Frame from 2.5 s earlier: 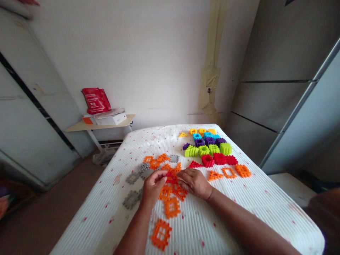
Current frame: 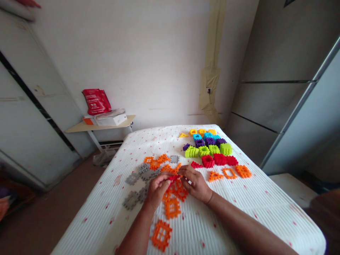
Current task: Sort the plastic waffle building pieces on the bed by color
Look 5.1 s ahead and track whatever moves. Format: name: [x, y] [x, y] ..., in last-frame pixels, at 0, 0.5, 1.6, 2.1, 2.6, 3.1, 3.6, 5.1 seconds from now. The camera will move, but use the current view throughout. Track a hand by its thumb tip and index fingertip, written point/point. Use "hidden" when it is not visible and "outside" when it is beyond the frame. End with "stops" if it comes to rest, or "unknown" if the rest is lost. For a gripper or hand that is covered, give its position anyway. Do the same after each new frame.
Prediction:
red triangle waffle piece: [174, 178] [174, 179] [194, 164] stops
left hand: [170, 181]/[172, 182] [169, 177]/[170, 180] [169, 177]/[170, 176] [169, 177]/[170, 177] [164, 175]/[165, 176] [129, 171]/[130, 170] [140, 174]/[141, 167] [141, 174]/[140, 172]
right hand: [183, 179]/[177, 177] [180, 180]/[178, 177] [200, 161]/[200, 163] [200, 164]/[200, 165] [199, 163]/[199, 165] [185, 178]/[187, 182] [181, 185]/[184, 188] [180, 191]/[183, 190]

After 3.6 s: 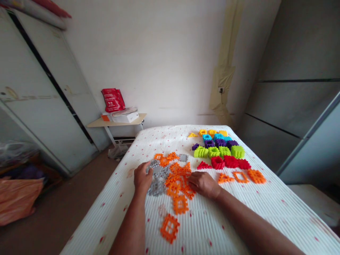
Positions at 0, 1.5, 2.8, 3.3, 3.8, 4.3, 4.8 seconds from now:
gray square waffle piece: [183, 157] [183, 157] [183, 157] [182, 157] [182, 156] [174, 142] [177, 145]
orange waffle piece: [173, 157] [173, 157] [173, 157] [173, 157] [174, 156] [168, 160] [165, 162]
left hand: [151, 168]/[151, 163] [151, 169]/[151, 167] [145, 166]/[146, 164] [150, 168]/[148, 164] [171, 160]/[173, 155] [167, 166]/[167, 164] [165, 168]/[166, 166]
right hand: [190, 183]/[193, 187] [189, 188]/[192, 188] [188, 188]/[191, 188] [186, 163]/[185, 161] [183, 156]/[184, 156] [175, 141]/[174, 141] [178, 144]/[177, 142]

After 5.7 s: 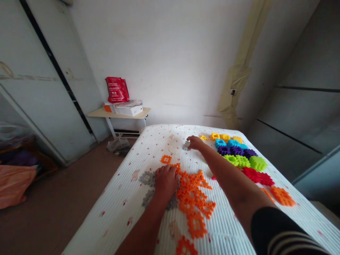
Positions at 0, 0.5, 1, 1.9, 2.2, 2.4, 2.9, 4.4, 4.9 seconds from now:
orange waffle piece: [176, 168] [176, 168] [176, 168] [175, 169] [173, 168] [173, 169] [184, 178] hidden hidden
left hand: [176, 175]/[176, 172] [175, 175]/[176, 172] [176, 175]/[176, 172] [172, 170]/[173, 167] [169, 168]/[170, 166] [170, 169]/[172, 166] [182, 180]/[185, 177] [161, 167]/[163, 163] [156, 168]/[160, 165]
right hand: [189, 150]/[187, 141] [188, 152]/[186, 145] [191, 153]/[184, 146] [207, 188]/[202, 187] [198, 188]/[197, 191] [196, 188]/[195, 190] [196, 185]/[194, 181] [198, 186]/[194, 186] [203, 227]/[197, 214]

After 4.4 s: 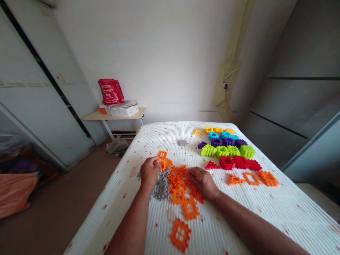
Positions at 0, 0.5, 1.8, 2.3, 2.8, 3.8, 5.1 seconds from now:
gray square frame piece: hidden hidden [157, 169] [158, 167] [160, 164] [182, 152] [182, 150]
left hand: [156, 162]/[159, 158] [152, 163]/[155, 160] [157, 172]/[157, 165] unknown
right hand: [191, 175]/[188, 176] [194, 209]/[189, 199] [178, 189]/[177, 188] [180, 193]/[179, 190] [181, 190]/[180, 189] [185, 155]/[184, 150] [185, 169]/[184, 169]

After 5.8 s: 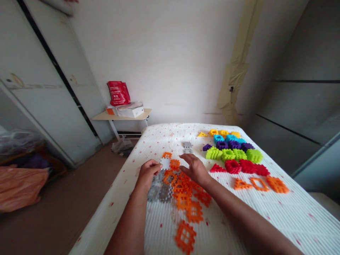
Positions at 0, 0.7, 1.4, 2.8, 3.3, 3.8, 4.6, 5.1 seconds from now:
gray square waffle piece: [165, 164] [185, 141] [185, 144] stops
gray triangle waffle piece: hidden hidden hidden [164, 166] [174, 170] [188, 162] stops
left hand: [162, 165]/[158, 168] [158, 161]/[157, 163] [158, 168]/[159, 165] [164, 164]/[162, 163] [173, 169]/[169, 165] [162, 163]/[161, 161] [167, 173]/[171, 170] [169, 173]/[171, 171]
right hand: [181, 167]/[179, 158] [186, 145]/[184, 139] [187, 149]/[185, 143] [188, 180]/[191, 182] [178, 173]/[177, 173] [195, 163]/[191, 164] [176, 175]/[174, 174] [177, 175]/[174, 175]

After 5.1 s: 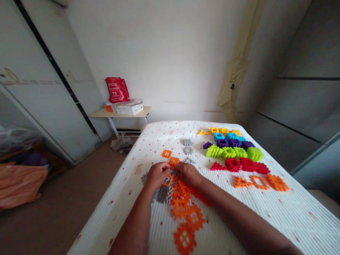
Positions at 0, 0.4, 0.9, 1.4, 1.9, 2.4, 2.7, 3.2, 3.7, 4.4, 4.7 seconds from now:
gray triangle waffle piece: [173, 172] [173, 172] [176, 166] [180, 161] [189, 160] stops
left hand: [169, 171]/[171, 169] [170, 172]/[172, 170] [169, 168]/[171, 161] [170, 168]/[170, 161] [169, 168]/[171, 166] [169, 168]/[171, 166] [169, 168]/[171, 166] [170, 168]/[171, 166] [167, 167]/[168, 165] [151, 163]/[153, 161] [151, 166]/[152, 165]
right hand: [177, 173]/[174, 173] [177, 173]/[174, 172] [182, 166]/[178, 163] [187, 162]/[183, 160] [194, 161]/[191, 162] [195, 162]/[193, 164] [191, 162]/[189, 161] [220, 172]/[217, 163] [220, 175]/[215, 167] [201, 188]/[195, 187] [202, 185]/[198, 186]

